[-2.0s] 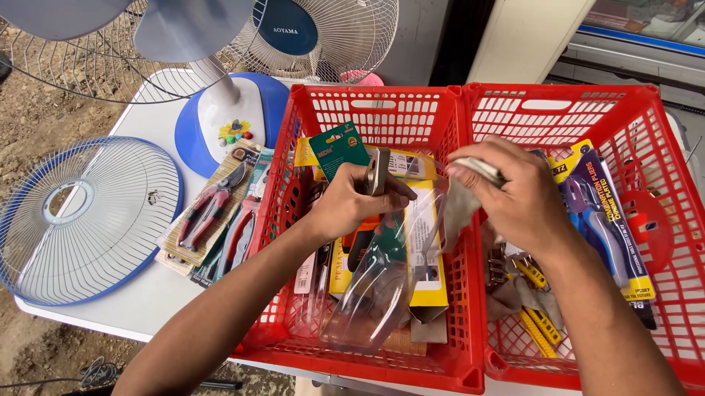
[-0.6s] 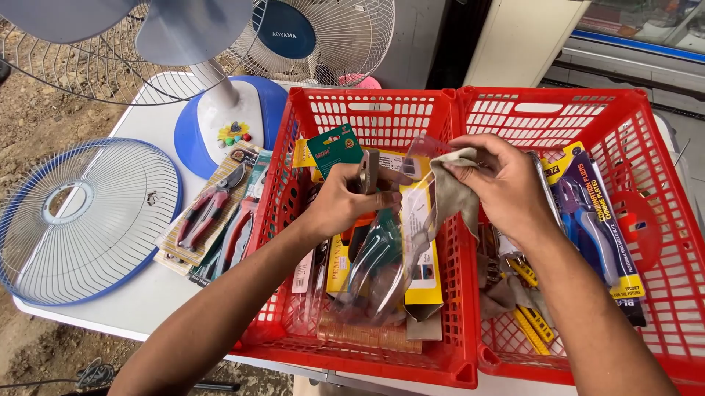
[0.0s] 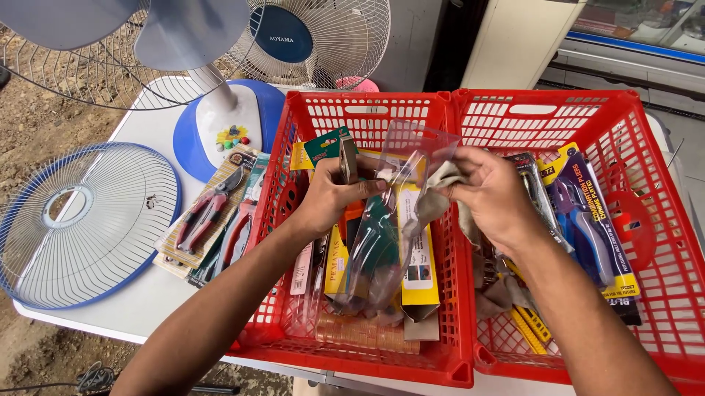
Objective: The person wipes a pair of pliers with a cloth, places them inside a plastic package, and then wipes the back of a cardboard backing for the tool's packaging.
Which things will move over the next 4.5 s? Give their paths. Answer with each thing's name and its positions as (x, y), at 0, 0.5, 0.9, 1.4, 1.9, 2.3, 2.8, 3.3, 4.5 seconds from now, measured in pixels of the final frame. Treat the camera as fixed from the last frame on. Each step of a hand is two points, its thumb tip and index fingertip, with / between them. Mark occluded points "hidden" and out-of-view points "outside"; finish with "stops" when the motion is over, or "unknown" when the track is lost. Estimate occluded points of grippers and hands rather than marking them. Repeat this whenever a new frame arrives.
orange and black pliers: (352, 204) (345, 194) (360, 214) (338, 192) (337, 187) (364, 216) (358, 207) (342, 195) (349, 203)
clear plastic blister pack: (397, 218) (394, 199) (416, 168) (373, 134) (367, 121) (382, 152) (370, 119) (359, 133) (341, 103)
beige cloth: (443, 192) (432, 199) (462, 182) (442, 215) (423, 227) (421, 199) (407, 221) (423, 221) (419, 210)
left hand: (387, 185)/(391, 166) (373, 162)/(377, 143) (397, 197)/(398, 171) (353, 165)/(359, 147) (352, 159)/(353, 143) (395, 193)/(394, 179) (384, 183)/(385, 175) (359, 164)/(361, 160) (370, 172)/(365, 173)
right hand: (436, 183)/(438, 155) (428, 191)/(419, 171) (456, 161)/(454, 150) (430, 204)/(413, 185) (419, 226)/(410, 183) (416, 186)/(434, 188) (401, 213)/(423, 181) (413, 242)/(422, 169) (432, 200)/(422, 161)

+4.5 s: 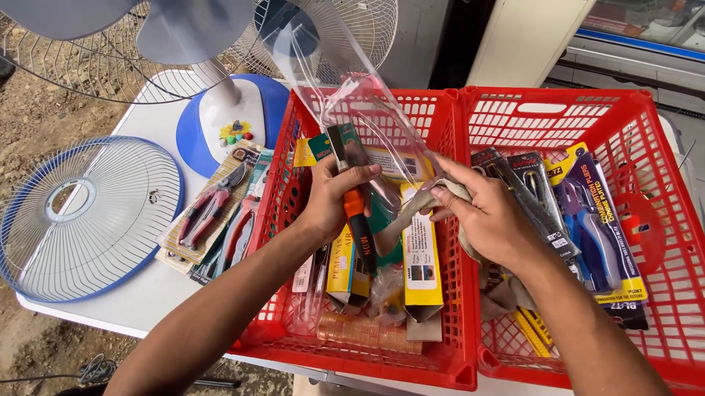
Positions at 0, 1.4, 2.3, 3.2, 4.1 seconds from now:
orange and black pliers: (354, 201) (358, 215) (374, 218) (366, 218) (359, 226)
clear plastic blister pack: (347, 99) (373, 111) (439, 139) (402, 107) (423, 124)
beige cloth: (424, 209) (423, 223) (431, 202) (410, 223) (429, 193)
left hand: (375, 170)/(370, 171) (391, 197)/(386, 186) (424, 190)/(399, 153) (402, 165)/(386, 166) (373, 188)/(418, 167)
right hand: (438, 199)/(428, 159) (423, 189)/(431, 217) (452, 166)/(444, 173) (403, 207)/(399, 200) (425, 192)/(419, 183)

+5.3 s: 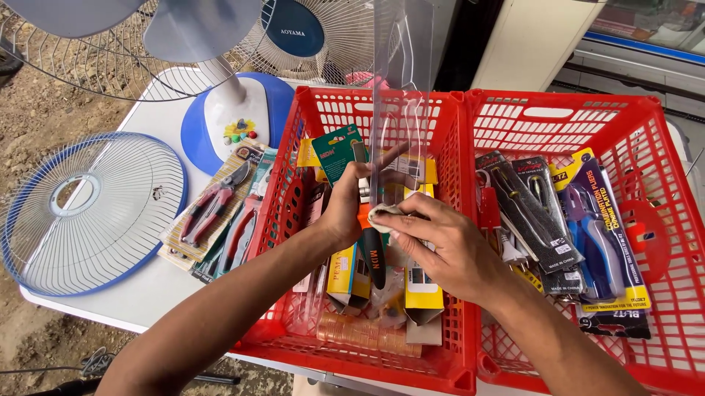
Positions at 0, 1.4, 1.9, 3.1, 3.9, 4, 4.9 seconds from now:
orange and black pliers: (368, 218) (376, 231) (369, 224) (371, 187) (378, 179) (377, 181) (404, 208)
clear plastic blister pack: (401, 110) (472, 147) (462, 141) (460, 160) (378, 185) (380, 183) (409, 202)
beige cloth: (386, 218) (399, 235) (427, 208) (538, 235) stops
left hand: (371, 169)/(406, 143) (393, 175)/(402, 206) (388, 156)/(410, 179) (380, 134)/(392, 145) (394, 143)/(366, 133) (393, 138)/(360, 107) (386, 137)/(394, 117)
right hand: (396, 232)/(375, 221) (405, 219)/(390, 205) (456, 190)/(448, 187) (486, 150)/(489, 131) (386, 220)/(391, 171) (394, 221)/(399, 173) (378, 217)/(418, 168)

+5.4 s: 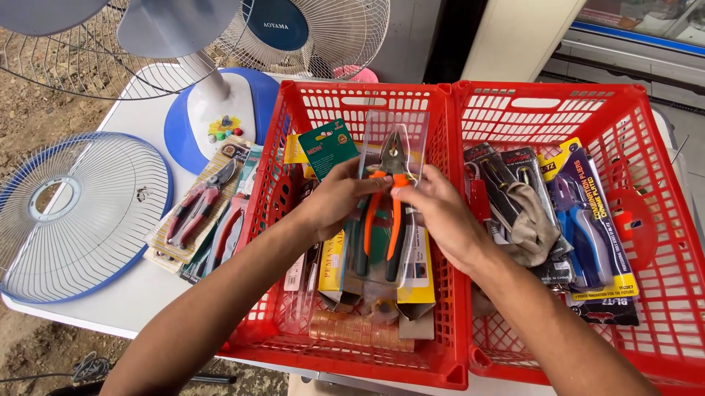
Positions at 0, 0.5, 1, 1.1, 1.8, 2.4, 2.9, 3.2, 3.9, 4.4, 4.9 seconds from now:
orange and black pliers: (386, 198) (317, 135) (358, 169) (373, 206) (369, 271) (369, 271) (369, 271) hidden hidden hidden hidden
clear plastic blister pack: (388, 198) (297, 129) (330, 169) (361, 206) (369, 292) stops
beige cloth: (529, 225) (529, 225) (529, 225) (529, 225) (529, 225) (523, 224) (494, 162) (424, 163) (413, 176) (426, 156) (404, 183)
green and white cardboard backing: (344, 176) (369, 228) (473, 94) (498, 106) (430, 158) (381, 155) (394, 167) (399, 174) (384, 192) stops
left hand: (396, 181)/(394, 161) (306, 109)/(297, 98) (356, 155)/(362, 132) (376, 187)/(377, 172) (374, 173)/(373, 175) (377, 163)/(366, 129) (380, 168)/(381, 136) (388, 170)/(394, 134) (378, 170)/(377, 134) (390, 179)/(394, 130) (378, 172)/(383, 130)
right hand: (389, 192)/(403, 169) (336, 223)/(375, 177) (490, 102)/(487, 88) (509, 115)/(509, 98) (447, 165)/(449, 142) (500, 264)/(517, 230) (517, 125)/(530, 115) (414, 193)/(401, 176) (418, 189)/(408, 181) (429, 169)/(415, 153) (414, 195)/(400, 185)

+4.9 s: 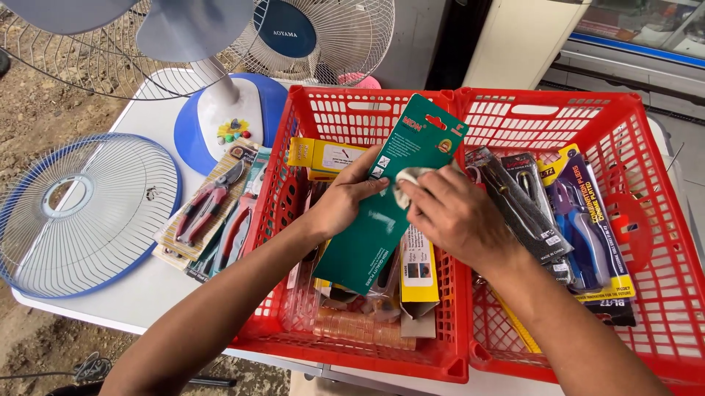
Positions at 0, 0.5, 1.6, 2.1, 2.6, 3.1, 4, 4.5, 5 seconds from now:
beige cloth: (410, 184) (412, 179) (417, 174) (414, 175) (438, 160) (402, 192) (403, 179) (377, 199) (389, 221)
green and white cardboard backing: (389, 196) (388, 194) (381, 230) (377, 238) (370, 217) (368, 197) (386, 175) (385, 167) (351, 127)
left hand: (383, 176)/(387, 136) (382, 175)/(389, 137) (403, 196)/(409, 143) (403, 209)/(409, 155) (392, 188)/(391, 129) (372, 162)/(368, 110) (340, 135)/(376, 150) (357, 137)/(416, 152) (377, 132)/(346, 121)
right hand: (417, 199)/(403, 189) (417, 191)/(403, 183) (426, 183)/(413, 172) (421, 188)/(410, 175) (445, 179)/(435, 165) (410, 203)/(397, 195) (413, 189)/(405, 178) (388, 212)/(378, 202) (387, 227)/(390, 213)

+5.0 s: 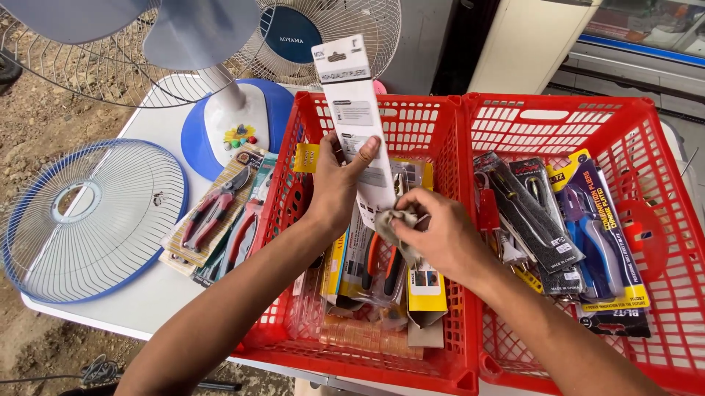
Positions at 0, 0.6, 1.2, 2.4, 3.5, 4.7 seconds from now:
beige cloth: (397, 229) (405, 200) (476, 138) (448, 154) (392, 198) (531, 286)
green and white cardboard backing: (358, 132) (384, 148) (410, 196) (371, 215) (373, 167) (359, 144)
left hand: (384, 137)/(352, 126) (367, 135)/(379, 133) (409, 214)/(416, 153) (390, 216)/(393, 145) (373, 162)/(393, 147) (378, 152)/(379, 133)
right hand: (394, 232)/(397, 218) (380, 261)/(377, 246) (457, 165)/(445, 149) (462, 175)/(442, 168) (402, 208)/(390, 193) (490, 187)/(501, 154)

